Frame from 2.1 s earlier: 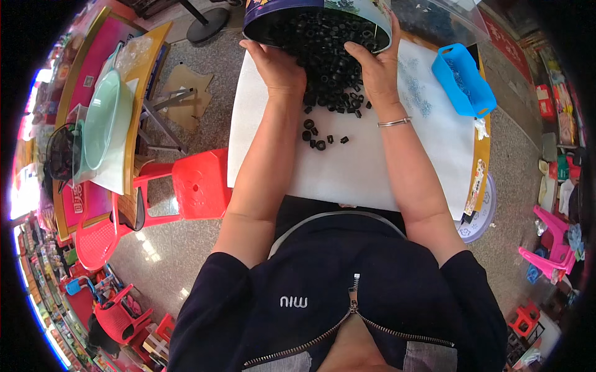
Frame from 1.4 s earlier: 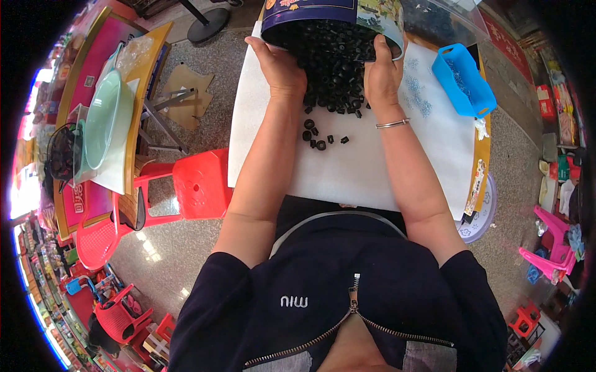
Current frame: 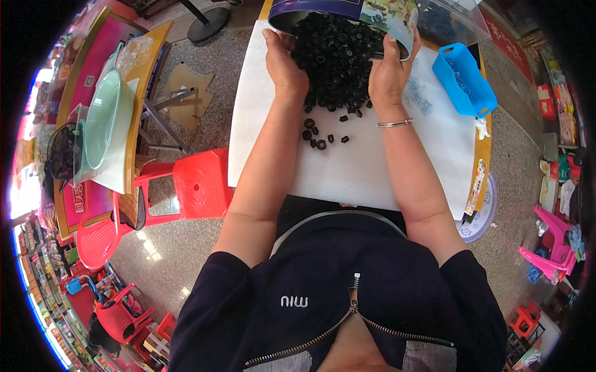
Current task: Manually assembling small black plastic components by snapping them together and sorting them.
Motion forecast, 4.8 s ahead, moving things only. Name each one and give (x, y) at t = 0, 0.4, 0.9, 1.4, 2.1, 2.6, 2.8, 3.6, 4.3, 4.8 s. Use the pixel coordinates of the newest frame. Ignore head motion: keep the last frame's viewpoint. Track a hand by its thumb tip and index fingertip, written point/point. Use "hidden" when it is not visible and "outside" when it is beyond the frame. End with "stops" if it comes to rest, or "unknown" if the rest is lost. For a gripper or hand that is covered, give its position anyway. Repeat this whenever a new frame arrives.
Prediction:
round printed biscuit tin: (343, 17) (339, 18) (340, 17) (348, 17) (358, 16) (355, 16) (356, 16) (350, 9) stops
left hand: (260, 33)/(292, 22) (259, 33)/(291, 20) (258, 34)/(289, 20) (275, 30)/(300, 27) (298, 29)/(298, 24) (283, 28)/(287, 22) (271, 30)/(278, 24) (270, 30)/(272, 31) (277, 42)/(275, 40) (275, 43)/(274, 43)
right hand: (388, 37)/(410, 27) (387, 33)/(411, 21) (390, 35)/(411, 24) (395, 37)/(414, 29) (402, 35)/(422, 29) (401, 35)/(420, 28) (401, 35)/(420, 29) (396, 35)/(415, 24) (394, 35)/(413, 21) (388, 35)/(413, 18)

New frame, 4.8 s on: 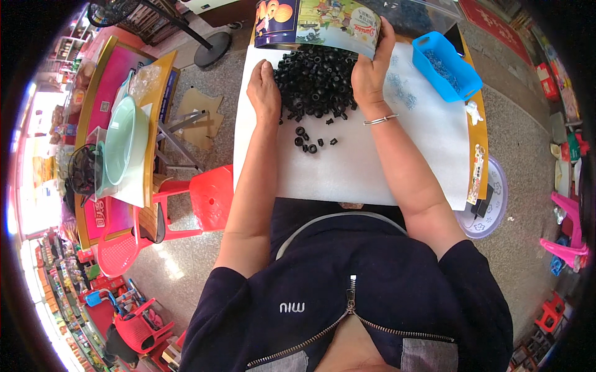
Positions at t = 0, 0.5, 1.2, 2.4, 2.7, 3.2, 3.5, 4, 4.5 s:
round printed biscuit tin: (318, 23) (320, 22) (309, 36) (344, 21) (336, 23) (223, 10) (266, 5) (273, 15) (264, 51)
left hand: (266, 64)/(266, 64) (266, 64)/(266, 62) (267, 64)/(269, 67) (246, 63)/(259, 58) (295, 60)/(266, 36) (222, 38)/(225, 30) (251, 27)/(255, 22) (253, 28)/(252, 28) (265, 126)/(265, 118)
right hand: (358, 40)/(377, 17) (364, 37)/(382, 17) (358, 36)/(375, 14) (386, 33)/(396, 24) (378, 33)/(384, 22) (328, 47)/(334, 32) (334, 50)/(327, 46) (343, 41)/(335, 38) (352, 30)/(343, 24)

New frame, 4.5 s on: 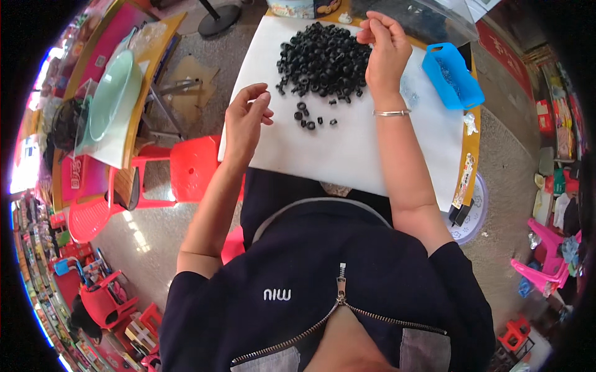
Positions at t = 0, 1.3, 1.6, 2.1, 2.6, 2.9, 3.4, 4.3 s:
black plastic ring: hidden hidden (302, 99) (288, 92) (312, 101) (335, 114) (362, 116) (349, 124)
left hand: (267, 95)/(267, 88) (315, 117)/(312, 106) (301, 104)/(298, 96) (285, 97)/(286, 89) (310, 109)/(309, 95) (328, 116)/(336, 110) (329, 139)/(332, 139) (343, 124)/(350, 117)
right hand: (376, 22)/(369, 15) (363, 143)/(361, 138) (330, 137)/(327, 132) (307, 140)/(301, 133) (332, 121)/(329, 110) (343, 123)/(341, 108) (364, 120)/(365, 112) (366, 131)/(362, 123)

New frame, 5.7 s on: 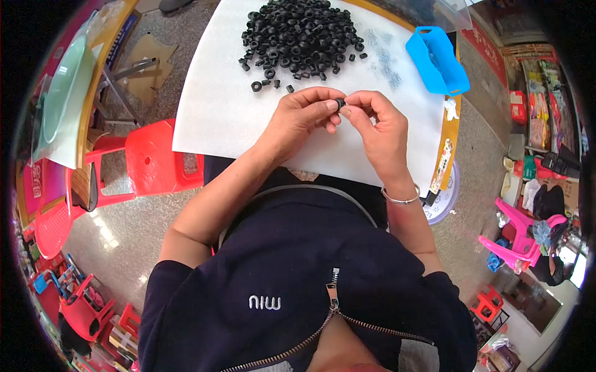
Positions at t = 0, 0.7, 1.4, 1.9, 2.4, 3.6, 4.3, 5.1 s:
black plastic ring: (340, 103) (297, 131) (290, 107) (307, 100) (318, 104) (322, 105) (320, 110) hidden
small black plastic plug: (290, 89) (288, 87) (307, 93) (317, 101) (323, 105) (325, 106) hidden hidden
left hand: (333, 103)/(341, 98) (289, 129)/(302, 124) (282, 104)/(294, 100) (299, 99)/(311, 95) (308, 101)/(318, 97) (312, 101)/(324, 98) (314, 108)/(322, 103) (323, 120)/(329, 124)
right hand: (349, 109)/(349, 103) (299, 90)/(300, 85) (314, 98)/(313, 90) (325, 107)/(323, 99) (332, 109)/(330, 101) (337, 109)/(336, 102) (332, 116)/(331, 106) (323, 130)/(324, 120)

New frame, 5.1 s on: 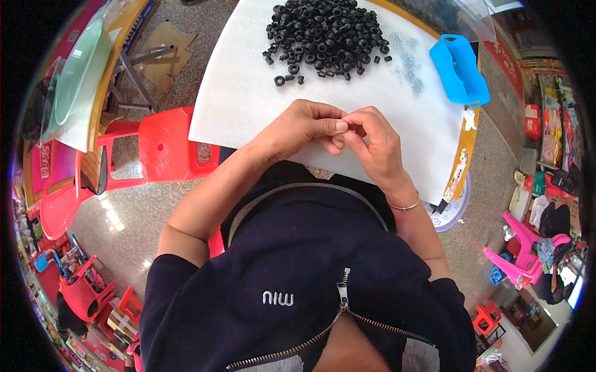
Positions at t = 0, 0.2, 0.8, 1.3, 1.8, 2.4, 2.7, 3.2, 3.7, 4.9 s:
black plastic ring: (279, 81) (279, 81) (279, 81) (279, 81) (279, 81) (279, 78) (342, 83) (336, 100) (339, 100) (343, 108)
left hand: (346, 121)/(350, 125) (346, 115)/(352, 123) (355, 104)/(364, 116) (352, 90)/(362, 112) (343, 100)/(359, 107) (350, 113)/(363, 119) (323, 81)/(347, 90) (329, 88)/(343, 97) (331, 89)/(344, 97) (338, 95)/(353, 101)
right hand: (345, 130)/(347, 120) (347, 127)/(350, 115) (358, 111)/(344, 101) (361, 106)/(352, 96) outside (290, 80)/(284, 74) (347, 93)/(343, 79) (390, 103)/(394, 94) (399, 85)/(401, 84) (363, 88)/(365, 83)

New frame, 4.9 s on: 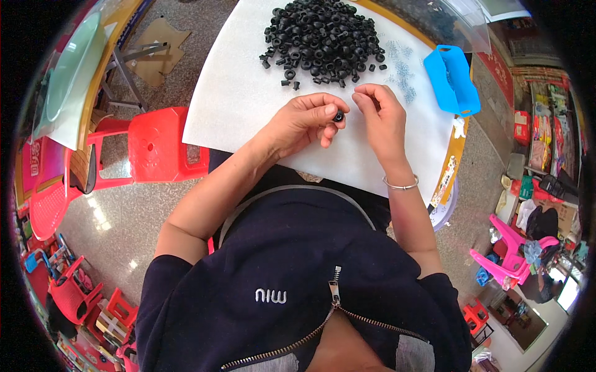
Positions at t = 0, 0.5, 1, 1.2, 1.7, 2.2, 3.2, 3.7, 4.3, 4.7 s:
black plastic ring: (338, 116) (342, 141) (333, 103) (336, 102) (337, 102) (338, 104) hidden hidden hidden hidden
small black plastic plug: (296, 86) (322, 86) (350, 89) (349, 99) (349, 103) (344, 106) hidden hidden hidden hidden
left hand: (333, 103)/(347, 109) (341, 128)/(351, 136) (323, 95)/(341, 96) (325, 97)/(342, 93) (329, 97)/(341, 94) (328, 99)/(341, 98) (337, 103)/(345, 102) (344, 112)/(353, 117) (331, 94)/(346, 106) (331, 94)/(348, 101)
right hand: (357, 96)/(360, 91) (304, 87)/(300, 84) (358, 86)/(350, 84) (356, 101)/(348, 93) (356, 108)/(353, 100) (352, 111)/(349, 101) (347, 114)/(346, 103) (347, 124)/(349, 114) (336, 103)/(327, 91) (416, 26)/(414, 15)

